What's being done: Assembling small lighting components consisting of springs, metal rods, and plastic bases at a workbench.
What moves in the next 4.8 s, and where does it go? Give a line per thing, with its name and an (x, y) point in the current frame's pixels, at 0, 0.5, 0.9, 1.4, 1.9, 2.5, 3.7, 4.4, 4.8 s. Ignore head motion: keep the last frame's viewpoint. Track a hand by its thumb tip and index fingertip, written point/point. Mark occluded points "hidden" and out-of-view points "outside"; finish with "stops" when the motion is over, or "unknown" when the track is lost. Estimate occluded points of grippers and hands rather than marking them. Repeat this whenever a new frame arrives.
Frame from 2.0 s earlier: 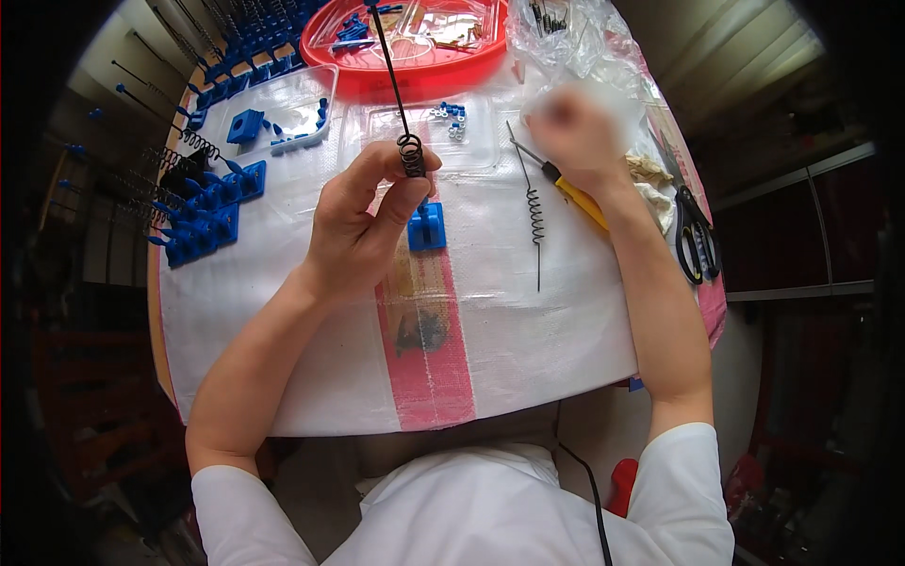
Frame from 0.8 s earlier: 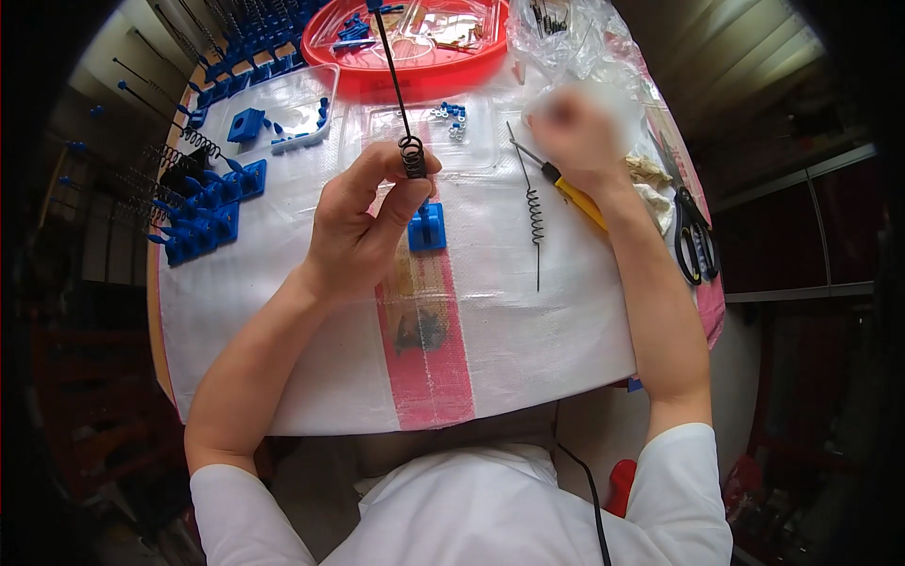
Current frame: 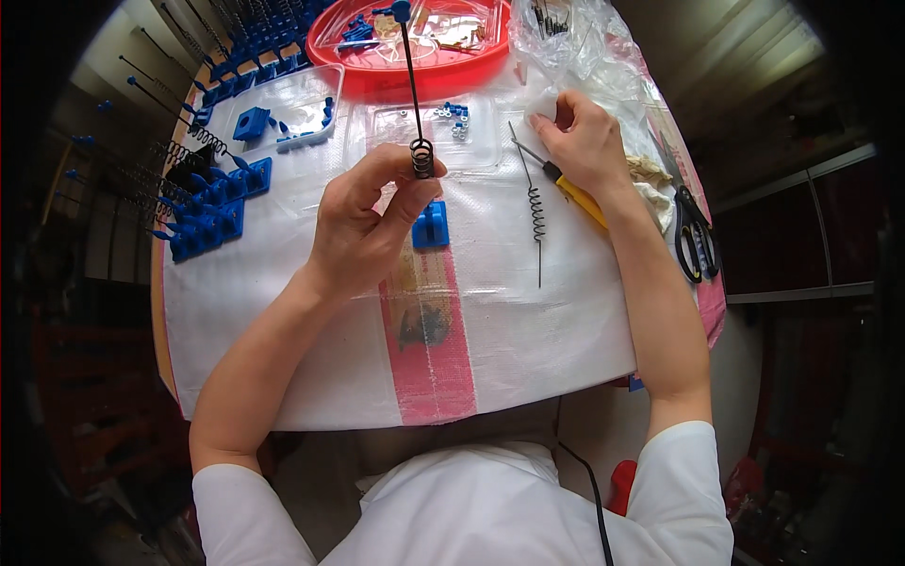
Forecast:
bare black coiled metal rod: (537, 212) (537, 212) (537, 212) (537, 212) (537, 217) (597, 177) (558, 255) stops
right hand: (539, 119)/(557, 116) (537, 120)/(556, 115) (534, 120)/(563, 99) (566, 179)/(567, 167) (553, 184)/(537, 177) (530, 190)/(521, 183) (504, 231)/(493, 228) stops

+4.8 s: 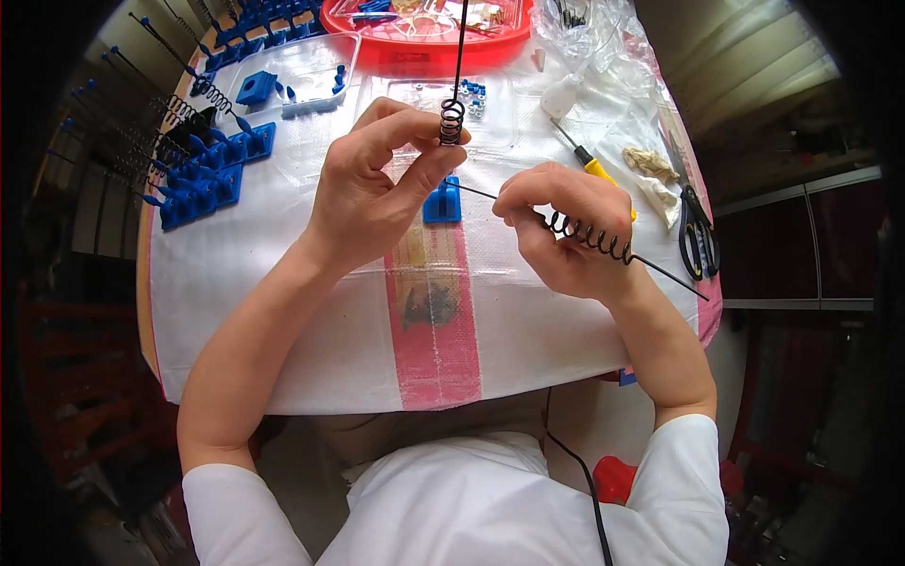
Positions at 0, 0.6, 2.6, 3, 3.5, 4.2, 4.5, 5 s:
bare black coiled metal rod: (587, 235) hidden (600, 207) (596, 206) (599, 206) (583, 251) (571, 257) (544, 295)

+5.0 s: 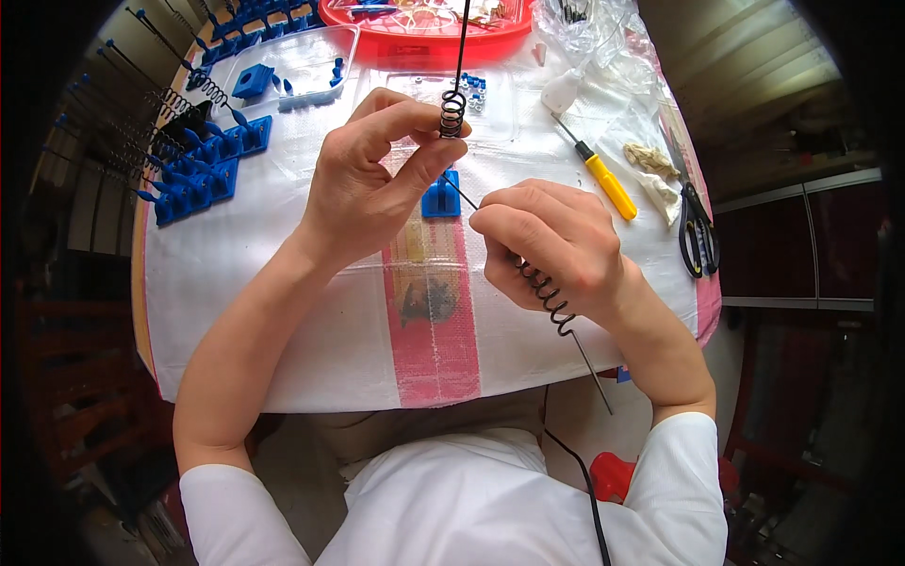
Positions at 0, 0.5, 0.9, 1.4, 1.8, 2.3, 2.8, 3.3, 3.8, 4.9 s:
bare black coiled metal rod: (544, 291) (534, 290) (548, 300) (622, 208) (609, 179) (606, 173) (603, 167) (604, 165) (611, 170) (602, 178)
right hand: (502, 228)/(488, 219) (496, 232)/(484, 221) (507, 234)/(491, 227) (550, 189)/(528, 181) (537, 169)/(518, 164) unknown

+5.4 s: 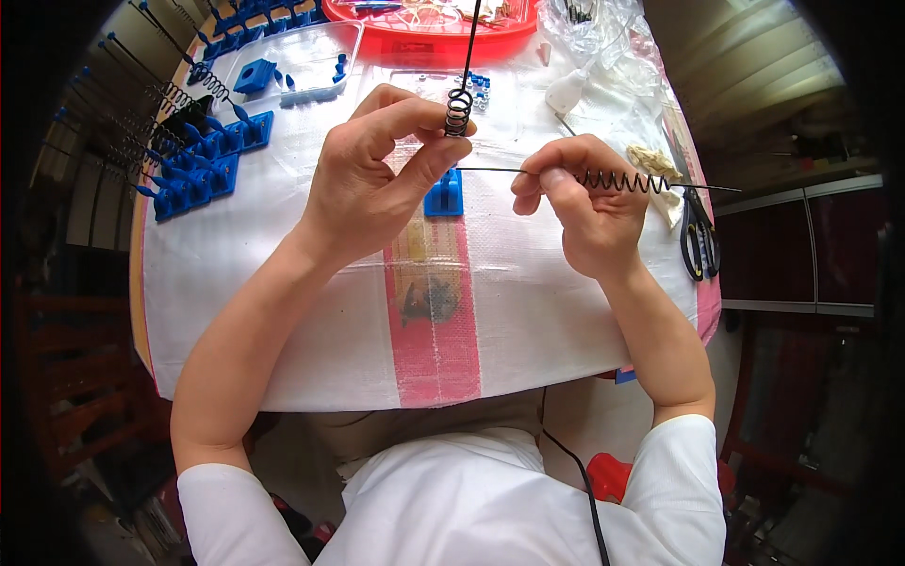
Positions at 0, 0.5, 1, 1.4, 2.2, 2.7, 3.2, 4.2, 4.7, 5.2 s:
black coiled antenna with blue base and tip: (458, 113) (457, 113) (456, 112) (456, 113) (458, 109) (459, 108) (460, 107) (510, 96) (543, 88) (544, 101)
bare black coiled metal rod: (624, 181) (616, 183) (616, 184) (649, 210) (597, 220) hidden hidden hidden hidden hidden
right hand: (548, 173)/(529, 164) (539, 172)/(524, 168) (540, 172)/(525, 168) (585, 184)/(576, 174) (568, 161)/(555, 131) (454, 157)/(470, 125) (449, 153)/(456, 144) (486, 136)/(485, 133) (508, 120)/(503, 122) (501, 137)/(496, 129)

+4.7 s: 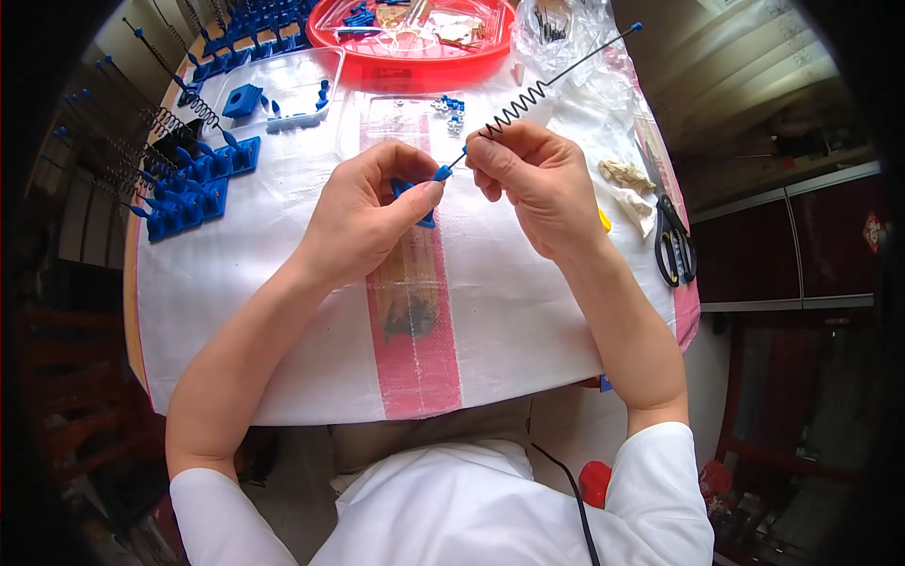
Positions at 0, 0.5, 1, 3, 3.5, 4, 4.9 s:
black coiled antenna with blue base and tip: (512, 112) (513, 124) (508, 130) (513, 127) (514, 126) (523, 141) (532, 166)
left hand: (436, 189)/(439, 175) (430, 190)/(436, 180) (437, 194)/(444, 184) (437, 198)/(445, 195) (438, 199)/(444, 194) (432, 193)/(430, 185) (423, 188)/(418, 173)
right hand: (478, 145)/(474, 146) (472, 161)/(467, 153) (465, 176)/(457, 157) unknown

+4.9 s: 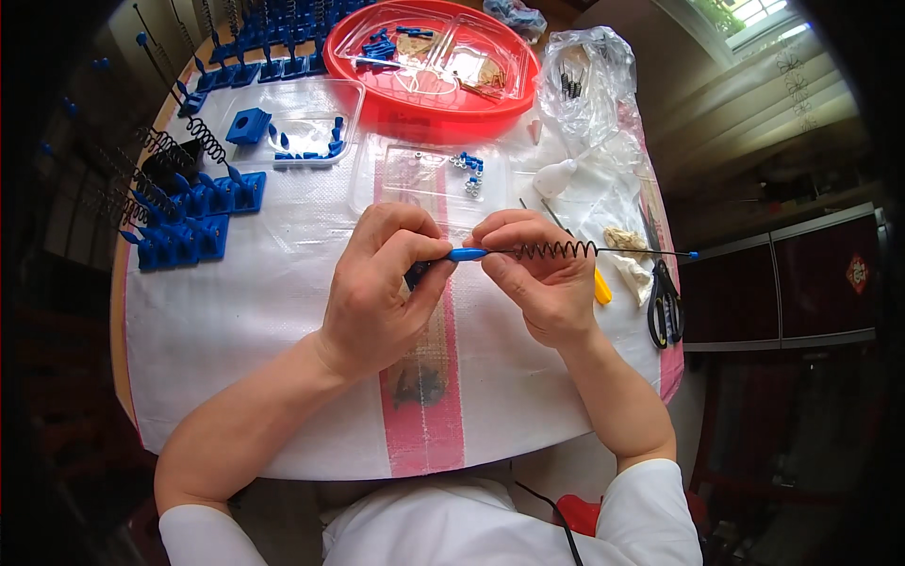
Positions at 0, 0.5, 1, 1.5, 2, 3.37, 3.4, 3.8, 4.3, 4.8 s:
black coiled antenna with blue base and tip: (554, 250) (556, 250) (554, 249) (554, 215) (520, 191) stops
left hand: (442, 260)/(442, 248) (443, 259)/(442, 250) (445, 267)/(446, 253) (459, 279)/(462, 273) (457, 276)/(475, 283) (458, 274)/(468, 280) stops
right hand: (487, 265)/(485, 242) (486, 265)/(483, 244) (482, 267)/(481, 248) (511, 249)/(494, 223) (507, 239)/(480, 232) (484, 257)/(464, 249) (485, 256)/(464, 249) (484, 259)/(463, 253) (483, 258)/(463, 252) (486, 261)/(466, 244)

